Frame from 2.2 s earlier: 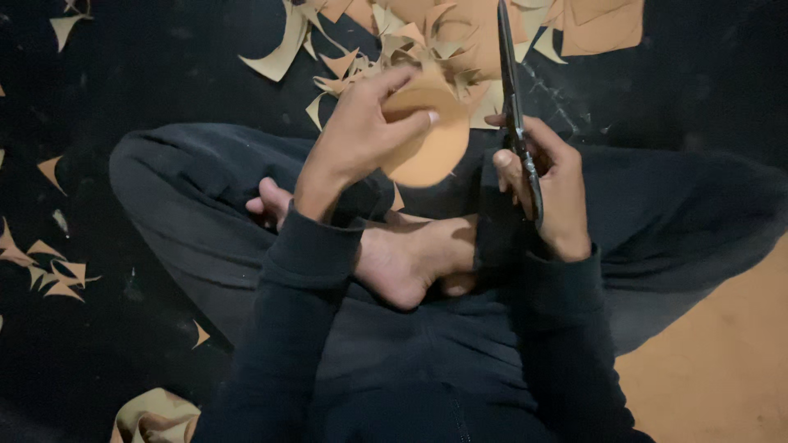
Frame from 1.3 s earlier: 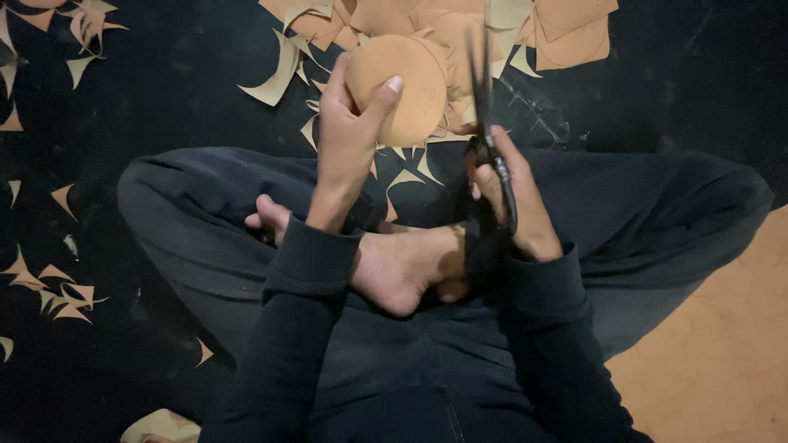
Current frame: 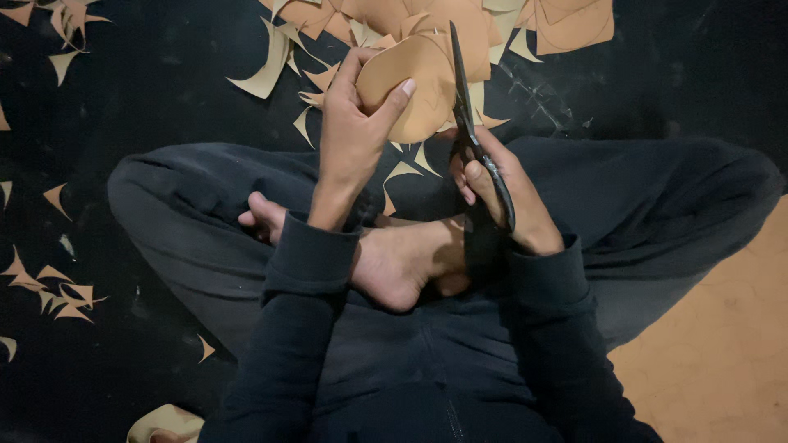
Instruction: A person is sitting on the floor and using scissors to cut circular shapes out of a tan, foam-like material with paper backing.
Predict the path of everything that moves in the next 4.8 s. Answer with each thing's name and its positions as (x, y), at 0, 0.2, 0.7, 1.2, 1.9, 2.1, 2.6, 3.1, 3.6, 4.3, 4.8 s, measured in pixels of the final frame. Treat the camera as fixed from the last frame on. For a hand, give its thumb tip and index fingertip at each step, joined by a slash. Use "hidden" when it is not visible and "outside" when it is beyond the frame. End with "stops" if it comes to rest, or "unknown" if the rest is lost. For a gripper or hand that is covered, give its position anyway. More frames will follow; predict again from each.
black scissors: (469, 133) (471, 132) (469, 132) (462, 142) (460, 149) (460, 149) (459, 153) (458, 154) (458, 150) (481, 123) (481, 123)
round tan foam piece: (409, 89) (411, 89) (409, 88) (396, 95) (393, 103) (396, 108) (393, 111) (394, 111) (399, 118) hidden hidden
left hand: (410, 83)/(392, 76) (413, 86)/(397, 77) (399, 82)/(387, 66) (412, 84)/(383, 41) (417, 97)/(397, 67) (423, 104)/(405, 78) (408, 90)/(410, 89) (413, 91)/(416, 92) (417, 103)/(417, 101) (356, 10)/outside outside
right hand: (465, 164)/(437, 138) (469, 162)/(437, 136) (463, 157)/(445, 142) (451, 161)/(441, 145) (442, 171)/(434, 150) (441, 172)/(436, 153) (439, 178)/(432, 155) (440, 181)/(434, 156) (447, 170)/(442, 152) (466, 139)/(456, 127) (459, 139)/(454, 135)

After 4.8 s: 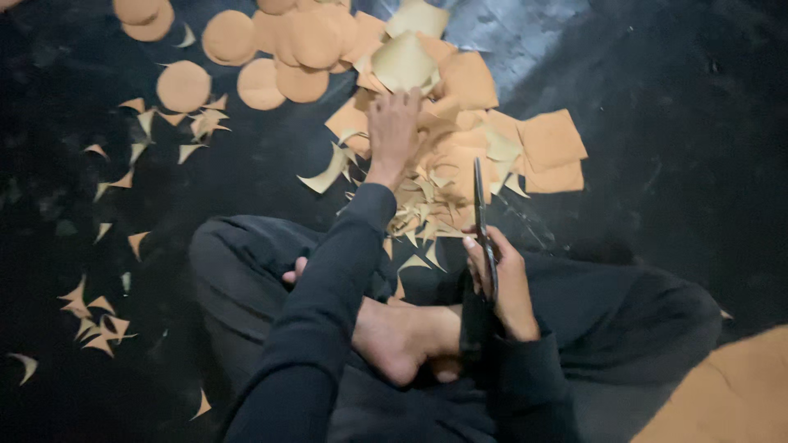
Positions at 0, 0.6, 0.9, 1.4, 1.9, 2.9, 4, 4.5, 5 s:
black scissors: (483, 231) (476, 237) (470, 241) (475, 234) (474, 239) stops
tan foam sheet with traced circle: (427, 119) (427, 147) (424, 189) (423, 174) (427, 174) (428, 194) stops
left hand: (428, 128)/(414, 94) (411, 132)/(407, 123) (413, 191)/(407, 171) (400, 178)/(397, 161) (422, 186)/(406, 166) (455, 205)/(437, 181) (457, 211)/(433, 190) (456, 209)/(429, 183) (458, 207)/(433, 179)
right hand: (466, 240)/(463, 237) (461, 246)/(456, 244) (457, 252)/(450, 236) (472, 248)/(455, 234) (464, 250)/(456, 240) (469, 254)/(451, 238) (464, 252)/(450, 250) (464, 256)/(455, 248) (463, 254)/(459, 245)

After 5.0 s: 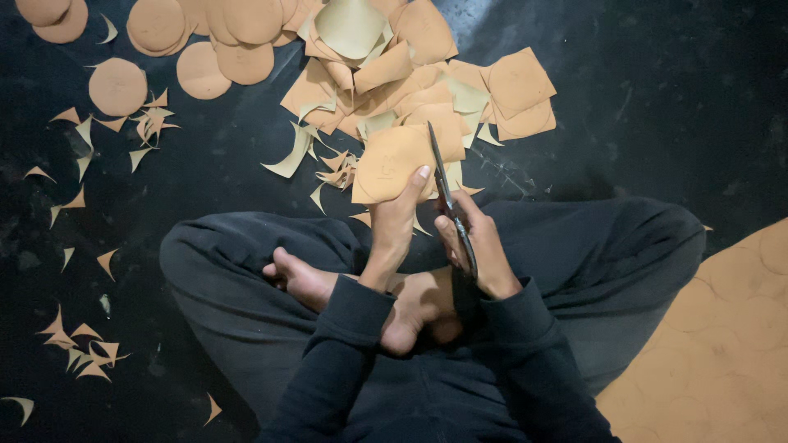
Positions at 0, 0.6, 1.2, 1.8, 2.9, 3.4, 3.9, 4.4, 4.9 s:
tan foam sheet with traced circle: (393, 164) (390, 159) (386, 156) (385, 153) (374, 152) (372, 152) (391, 160) (393, 163) (391, 152)
left hand: (427, 170)/(397, 145) (426, 173)/(396, 148) (418, 181)/(398, 147) (412, 184)/(392, 155) (408, 165)/(383, 149) (399, 147)/(365, 134) (427, 155)/(407, 163) (419, 166)/(410, 154) (401, 164)/(388, 153)
right hand: (437, 218)/(432, 209) (440, 219)/(438, 201) (440, 222)/(437, 205) (436, 225)/(436, 204) (425, 229)/(426, 214) (439, 221)/(435, 207) (432, 225)/(428, 204) (432, 225)/(428, 206) (440, 222)/(441, 208)

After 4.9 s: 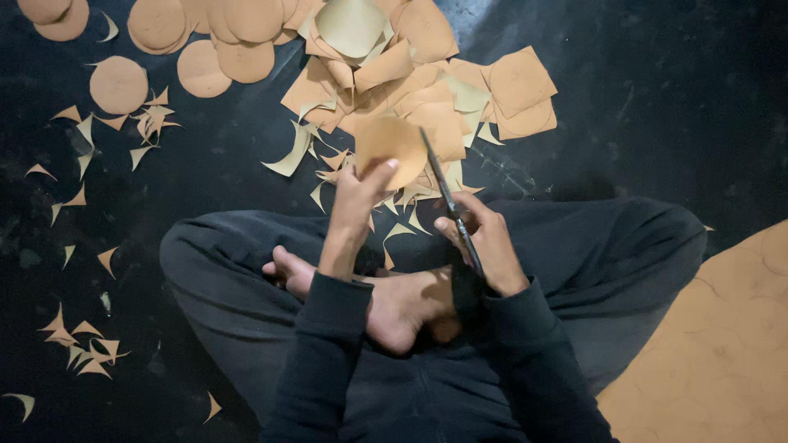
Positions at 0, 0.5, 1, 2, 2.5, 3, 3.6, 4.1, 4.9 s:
black scissors: (449, 206) (443, 205) (443, 203) (442, 205) (444, 205) (447, 205) (449, 204) (497, 176) (502, 176)
tan foam sheet with traced circle: (390, 151) (385, 153) (385, 157) (380, 155) (374, 147) (381, 147) (385, 148) (437, 194) (437, 182)
left hand: (401, 163)/(388, 152) (415, 160)/(400, 152) (421, 167)/(402, 154) (419, 165)/(398, 149) (397, 158)/(378, 144) (407, 163)/(386, 142) (408, 166)/(386, 146) (458, 213)/(452, 199) (452, 188)/(437, 167)
right hand: (439, 222)/(440, 208) (432, 223)/(430, 207) (436, 220)/(430, 205) (426, 221)/(425, 204) (429, 223)/(428, 205) (433, 221)/(429, 205) (437, 217)/(433, 206) (483, 187)/(474, 180) (465, 194)/(485, 170)

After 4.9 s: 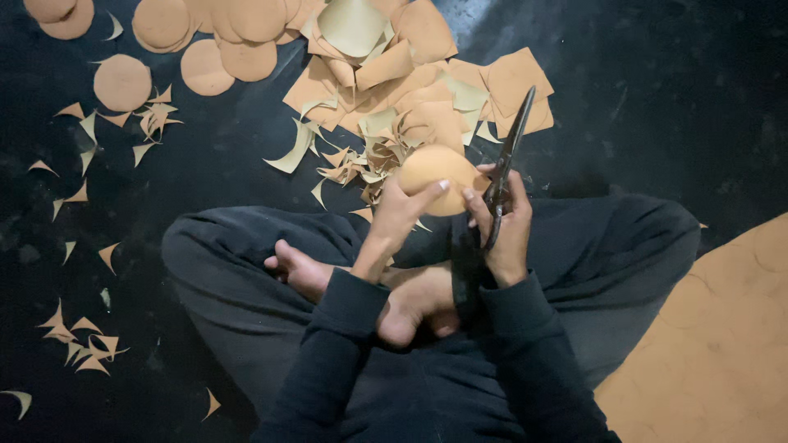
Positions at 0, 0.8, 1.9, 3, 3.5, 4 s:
black scissors: (501, 172) (446, 198) (455, 195) (454, 195) (447, 205) (449, 204)
tan foam sheet with traced circle: (437, 180) (398, 157) (404, 161) (399, 158) (382, 154) (390, 158)
left hand: (451, 185)/(437, 165) (412, 158)/(388, 138) (415, 166)/(393, 140) (404, 159)/(382, 134) (379, 154)/(359, 133) (404, 161)/(378, 133)
right hand: (465, 190)/(484, 167) (439, 217)/(428, 194) (444, 212)/(436, 193) (443, 213)/(439, 199) (431, 223)/(432, 204) (437, 220)/(433, 199)

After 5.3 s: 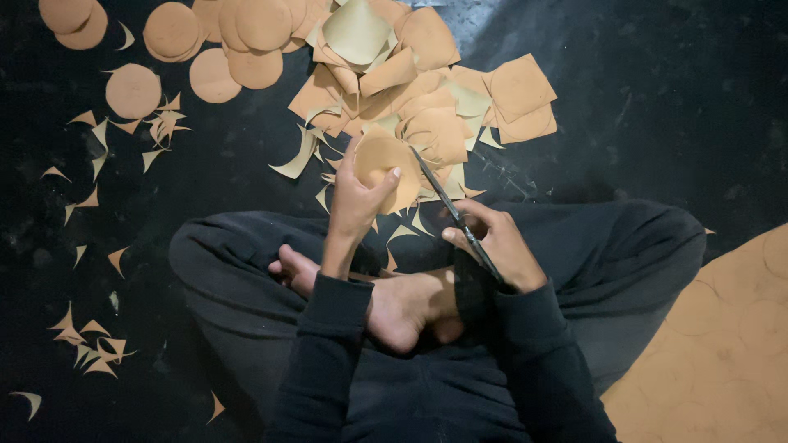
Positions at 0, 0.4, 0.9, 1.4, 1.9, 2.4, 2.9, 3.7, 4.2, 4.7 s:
tan foam sheet with traced circle: (389, 172) (395, 174) (392, 179) (402, 190) (407, 167) (396, 168) (400, 171) (393, 175) (389, 177) (387, 181)
left hand: (391, 170)/(378, 139) (395, 175)/(384, 141) (398, 165)/(395, 148) (409, 178)/(407, 171) (403, 163)/(393, 144) (416, 171)/(397, 154) (421, 173)/(401, 155) (407, 167)/(395, 161) (404, 161)/(389, 161) (406, 165)/(395, 163)

